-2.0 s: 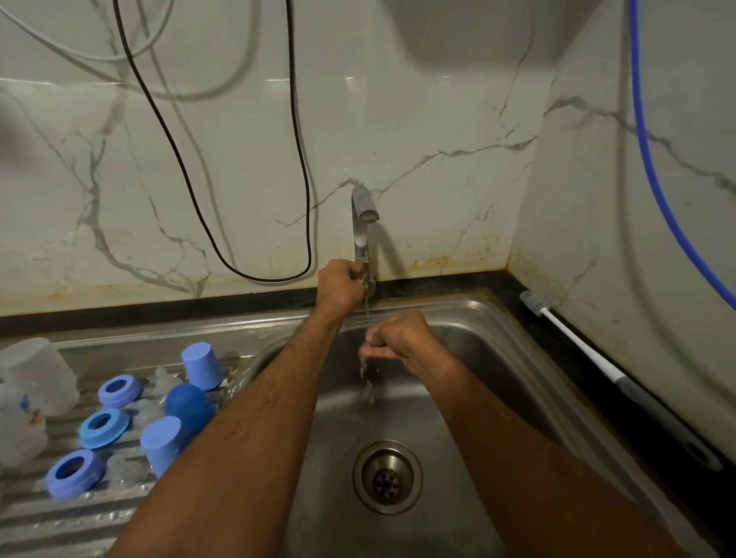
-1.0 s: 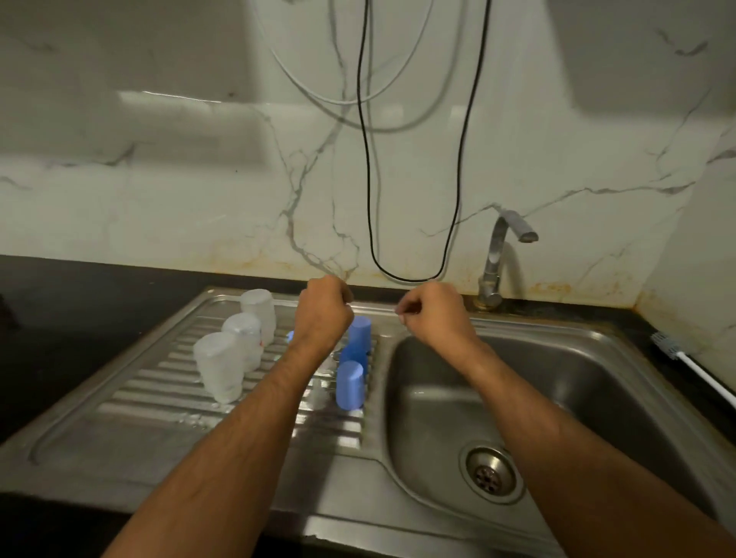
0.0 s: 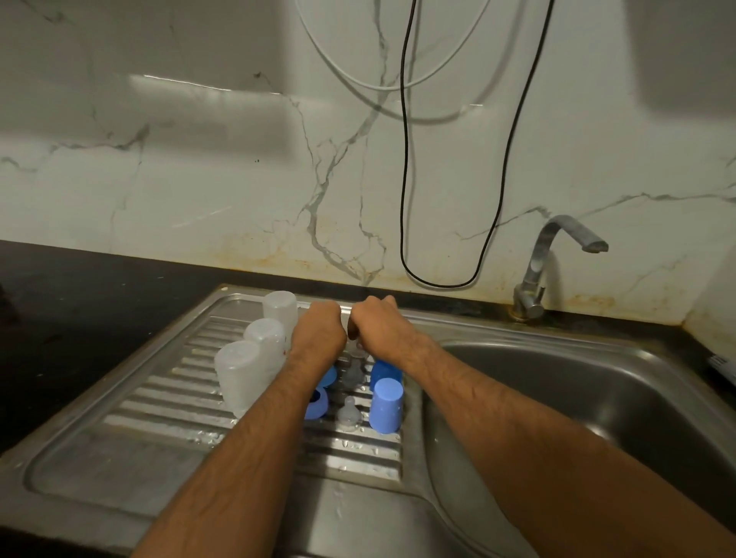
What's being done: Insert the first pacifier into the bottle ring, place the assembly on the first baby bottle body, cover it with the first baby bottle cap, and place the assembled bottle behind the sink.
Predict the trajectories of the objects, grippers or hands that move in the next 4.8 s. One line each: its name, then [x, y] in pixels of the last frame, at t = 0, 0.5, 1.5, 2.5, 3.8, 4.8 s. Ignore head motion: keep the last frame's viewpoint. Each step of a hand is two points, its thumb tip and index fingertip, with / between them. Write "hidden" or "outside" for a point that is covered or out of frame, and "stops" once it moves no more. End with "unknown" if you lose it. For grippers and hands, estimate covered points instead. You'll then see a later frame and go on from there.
periwinkle bottle ring: [384, 314] [429, 294] [522, 382] [547, 398] [535, 387] [542, 388]
clear silicone nipple: hidden [507, 302] [564, 405] [567, 412] [544, 391] [551, 392]
left hand: [338, 332]/[334, 323] [451, 279]/[436, 287] [525, 381]/[541, 382] [556, 394]/[560, 389] [538, 390]/[547, 396] [533, 410]/[554, 399]
right hand: [360, 330]/[352, 334] [523, 305]/[519, 290] [584, 404]/[574, 391] [575, 402]/[571, 404] [562, 402]/[550, 382] [567, 394]/[554, 378]

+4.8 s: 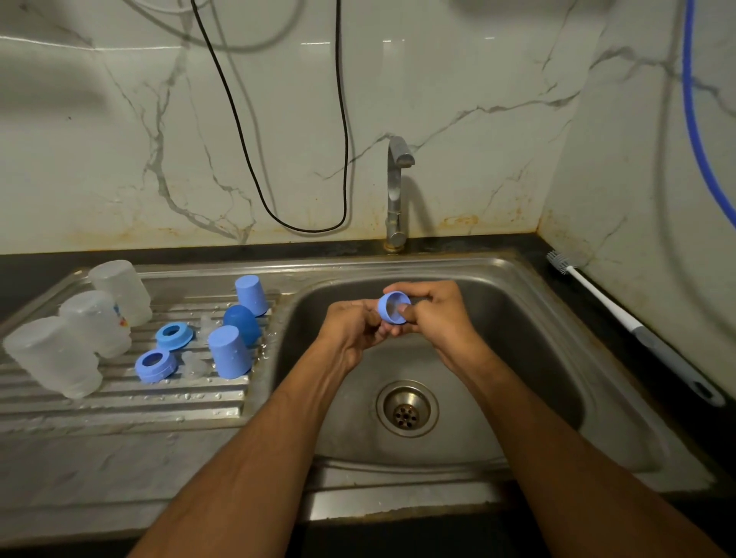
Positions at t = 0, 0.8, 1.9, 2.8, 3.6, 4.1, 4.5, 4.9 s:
periwinkle bottle ring: [394, 307] [394, 312] [397, 326] [316, 296] [281, 295] [306, 294] [380, 286] [453, 287]
clear silicone nipple: [396, 308] [394, 313] [393, 312] [321, 285] [286, 284] [312, 282] [388, 273] [465, 276]
small clear baby bottle body: [122, 290] [122, 290] [122, 290] [122, 290] hidden hidden [268, 231] [315, 266]
left hand: [378, 328]/[395, 314] [382, 321]/[392, 313] [392, 312]/[387, 296] [263, 260]/[261, 251] [143, 277]/[128, 265] [150, 244]/[140, 231] [275, 206]/[252, 198] [354, 299]/[339, 289]
right hand: [400, 307]/[386, 294] [387, 315]/[384, 297] [386, 341]/[391, 316] [307, 309]/[312, 283] [273, 305]/[276, 281] [297, 306]/[303, 279] [369, 299]/[378, 271] [443, 302]/[454, 275]

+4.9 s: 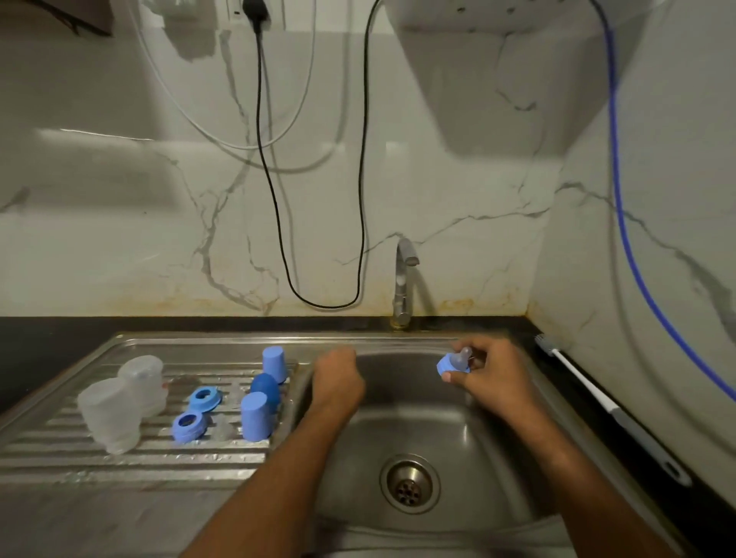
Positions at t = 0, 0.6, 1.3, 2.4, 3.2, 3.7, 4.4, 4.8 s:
periwinkle bottle ring: [452, 367] [431, 361] [403, 360] [401, 362] [405, 362] [401, 364] [405, 365] [398, 354]
clear silicone nipple: [461, 358] [442, 353] [410, 350] [405, 350] [411, 350] [407, 351] [410, 350] [401, 338]
small clear baby bottle body: [335, 343] [384, 383] [391, 385] [393, 386] [396, 387] [393, 388] [399, 392] [395, 379]
left hand: [367, 373]/[353, 363] [386, 395]/[365, 375] [405, 409]/[394, 369] [407, 406]/[401, 369] [411, 407]/[401, 369] [408, 410]/[399, 372] [413, 416]/[409, 388] [415, 398]/[404, 372]
right hand: [444, 380]/[453, 356] [422, 368]/[437, 338] [400, 369]/[408, 338] [383, 374]/[401, 344] [387, 367]/[407, 349] [396, 371]/[407, 342] [403, 368]/[399, 348] [397, 354]/[402, 336]

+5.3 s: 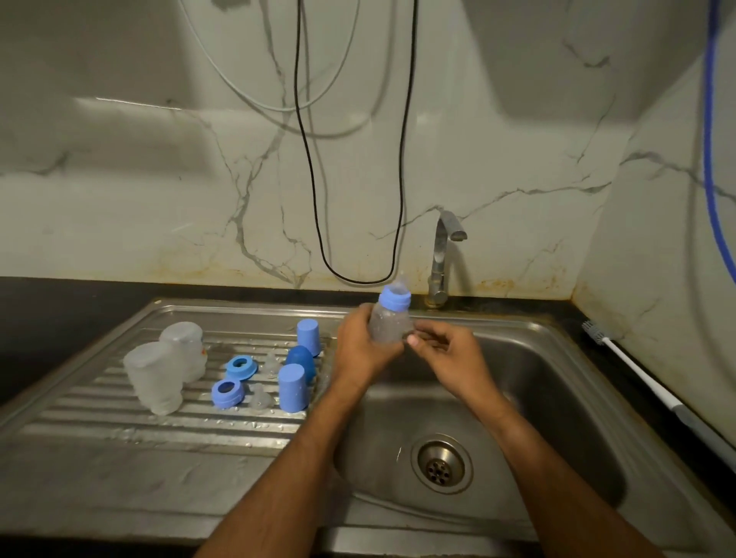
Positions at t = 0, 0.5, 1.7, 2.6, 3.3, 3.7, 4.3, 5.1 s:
periwinkle bottle ring: [394, 298] [265, 281] [355, 291] [394, 334] [414, 355] [416, 358] [409, 357] [407, 348]
clear silicone nipple: [398, 283] [267, 266] [359, 275] [398, 320] [421, 343] hidden hidden hidden
small clear baby bottle body: [390, 324] [265, 308] [353, 317] [391, 357] [406, 374] [409, 375] [403, 373] [406, 367]
periwinkle bottle cap: [308, 337] [308, 337] [424, 352] [456, 362] [438, 326] [429, 340] [421, 341] [412, 328]
left hand: [407, 337]/[387, 312] [286, 323]/[263, 301] [372, 334]/[354, 312] [408, 374]/[391, 347] [417, 396]/[404, 363] [420, 397]/[408, 360] [417, 390]/[403, 363] [423, 386]/[411, 363]
right hand: [411, 342]/[413, 323] [327, 331]/[332, 314] [437, 355]/[427, 337] [457, 359]/[465, 348] [439, 334]/[446, 299] [429, 347]/[431, 312] [416, 346]/[425, 315] [402, 347]/[422, 315]

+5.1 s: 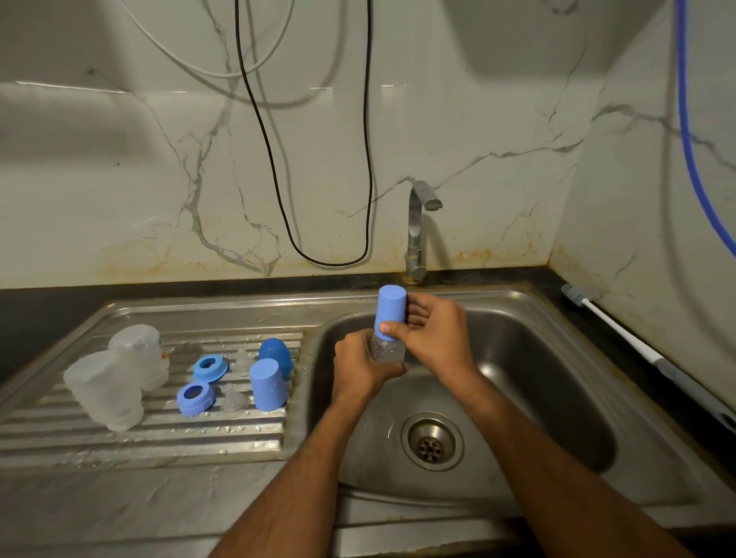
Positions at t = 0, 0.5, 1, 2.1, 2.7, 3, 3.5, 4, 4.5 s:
periwinkle bottle ring: [388, 329] [393, 329] [396, 328] [314, 253] [259, 241] [260, 253] [255, 249] stops
small clear baby bottle body: [388, 349] [391, 348] [393, 348] [314, 277] [262, 265] stops
periwinkle bottle cap: [391, 307] [398, 307] [399, 305] [314, 227] [257, 222] [258, 236] stops
left hand: [407, 366]/[392, 345] [410, 368]/[395, 347] [412, 367]/[399, 343] [320, 292]/[294, 256] [257, 264]/[243, 252] [256, 270]/[247, 259] [254, 266]/[239, 256] [243, 286]/[236, 276] [230, 356]/[220, 341]
right hand: [382, 328]/[401, 293] [382, 328]/[399, 289] [385, 321]/[398, 294] [314, 284]/[319, 264] [258, 267]/[268, 254] [261, 275]/[266, 268] [259, 271]/[267, 266] [268, 285]/[274, 275] [238, 342]/[238, 329]

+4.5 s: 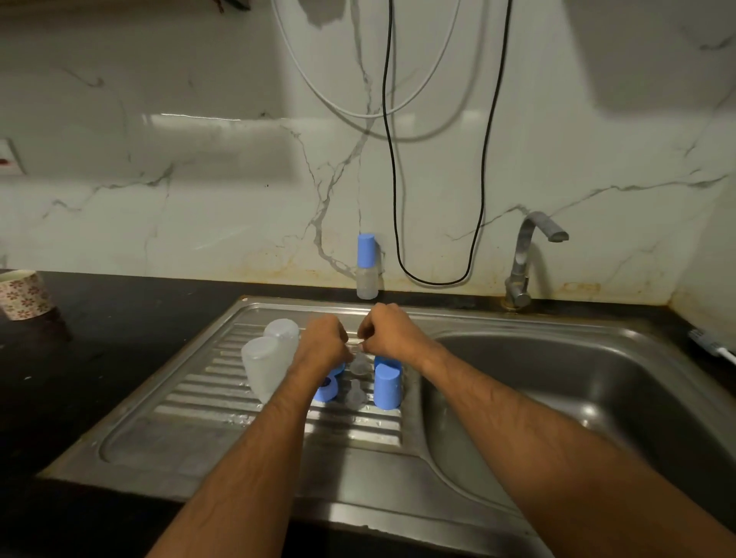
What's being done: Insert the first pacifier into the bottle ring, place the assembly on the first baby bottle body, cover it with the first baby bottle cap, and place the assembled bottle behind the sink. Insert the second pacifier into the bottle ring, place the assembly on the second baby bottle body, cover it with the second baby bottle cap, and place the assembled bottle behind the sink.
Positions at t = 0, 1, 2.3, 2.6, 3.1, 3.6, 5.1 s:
sky blue bottle ring: [339, 367] [344, 342] [525, 362] [513, 357] [524, 364] [529, 361] [533, 373]
clear silicone nipple: [360, 365] hidden [566, 372] [563, 360] [556, 366] [544, 368] [530, 373]
left hand: [352, 356]/[343, 342] [344, 342]/[337, 329] [521, 370]/[521, 357] [503, 365]/[510, 359] [513, 369]/[520, 358] [519, 366]/[525, 352] [526, 376]/[534, 383]
right hand: [361, 345]/[360, 333] [355, 339]/[353, 336] [583, 369]/[580, 367] [577, 356]/[571, 355] [568, 371]/[561, 355] [553, 371]/[558, 365] [541, 372]/[530, 358]

